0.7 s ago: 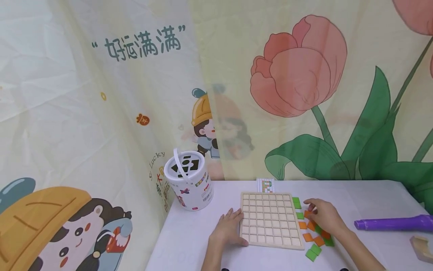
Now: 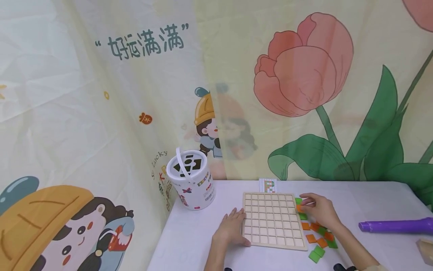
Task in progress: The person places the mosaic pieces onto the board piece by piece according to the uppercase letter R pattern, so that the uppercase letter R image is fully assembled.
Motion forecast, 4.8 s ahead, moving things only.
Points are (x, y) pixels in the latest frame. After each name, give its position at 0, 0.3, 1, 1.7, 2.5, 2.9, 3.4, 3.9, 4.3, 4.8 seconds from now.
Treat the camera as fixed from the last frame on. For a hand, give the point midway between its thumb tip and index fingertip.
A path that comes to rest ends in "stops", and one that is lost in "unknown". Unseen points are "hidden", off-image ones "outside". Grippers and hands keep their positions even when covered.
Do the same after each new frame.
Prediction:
orange square tile: (300, 209) (293, 208) (275, 202) (263, 200) stops
right hand: (301, 203) (293, 201) (276, 196) (264, 195) (262, 198) (270, 194) (286, 191) (302, 199) stops

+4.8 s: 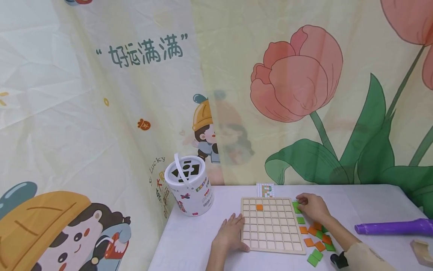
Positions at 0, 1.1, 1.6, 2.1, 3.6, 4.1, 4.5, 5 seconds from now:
light green square tile: (296, 205) (291, 203) (281, 203) (275, 203) (266, 208) stops
right hand: (298, 204) (291, 199) (281, 199) (274, 200) (266, 205) (266, 206) (270, 205) (282, 205)

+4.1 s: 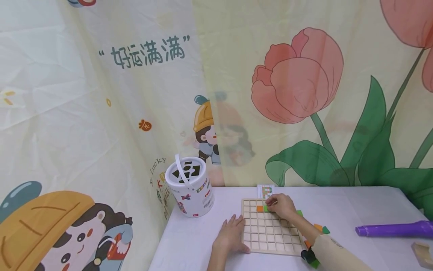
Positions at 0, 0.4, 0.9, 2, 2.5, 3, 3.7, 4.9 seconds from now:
orange square tile: (304, 231) (304, 231) (304, 231) (304, 232) (305, 231) (302, 223) (285, 211) (274, 209)
right hand: (266, 207) (271, 206) (283, 207) (304, 235) (304, 231) (301, 220) (284, 207) (274, 207)

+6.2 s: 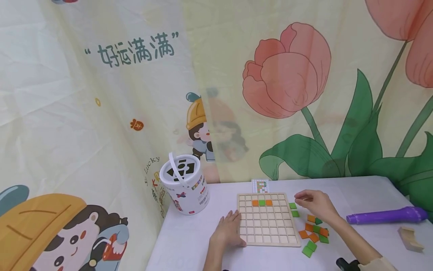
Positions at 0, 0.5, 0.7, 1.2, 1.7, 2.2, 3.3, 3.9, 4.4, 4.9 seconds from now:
dark green triangular tile: (319, 221) (319, 221) (317, 220) (318, 221) (321, 222) (309, 206) (279, 202) stops
right hand: (295, 201) (311, 215) (316, 221) (318, 221) (319, 219) (308, 205) (278, 198) (274, 200) (276, 200) (283, 199)

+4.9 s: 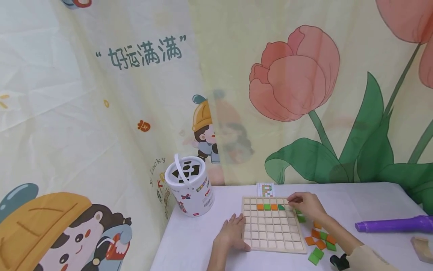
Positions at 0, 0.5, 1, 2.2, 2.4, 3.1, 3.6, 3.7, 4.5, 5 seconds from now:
light green square tile: (298, 210) (298, 210) (298, 212) (291, 211) (288, 212) (282, 213) stops
right hand: (289, 203) (299, 209) (299, 211) (291, 207) (287, 208) (282, 211) (285, 210) (287, 208) (310, 212) (322, 226)

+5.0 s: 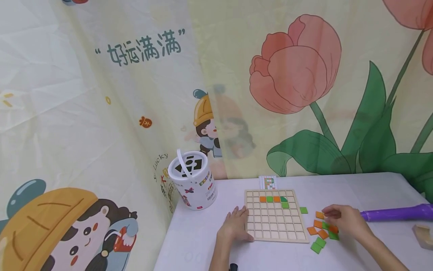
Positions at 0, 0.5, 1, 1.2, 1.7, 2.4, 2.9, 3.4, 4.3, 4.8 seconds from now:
dark green triangular tile: hidden hidden hidden hidden (337, 226) (339, 228) (341, 230) (342, 230) (330, 214) (313, 211)
right hand: (324, 217) (327, 232) (330, 232) (330, 232) (331, 229) (337, 228) (340, 230) (340, 227) (329, 211) (312, 207)

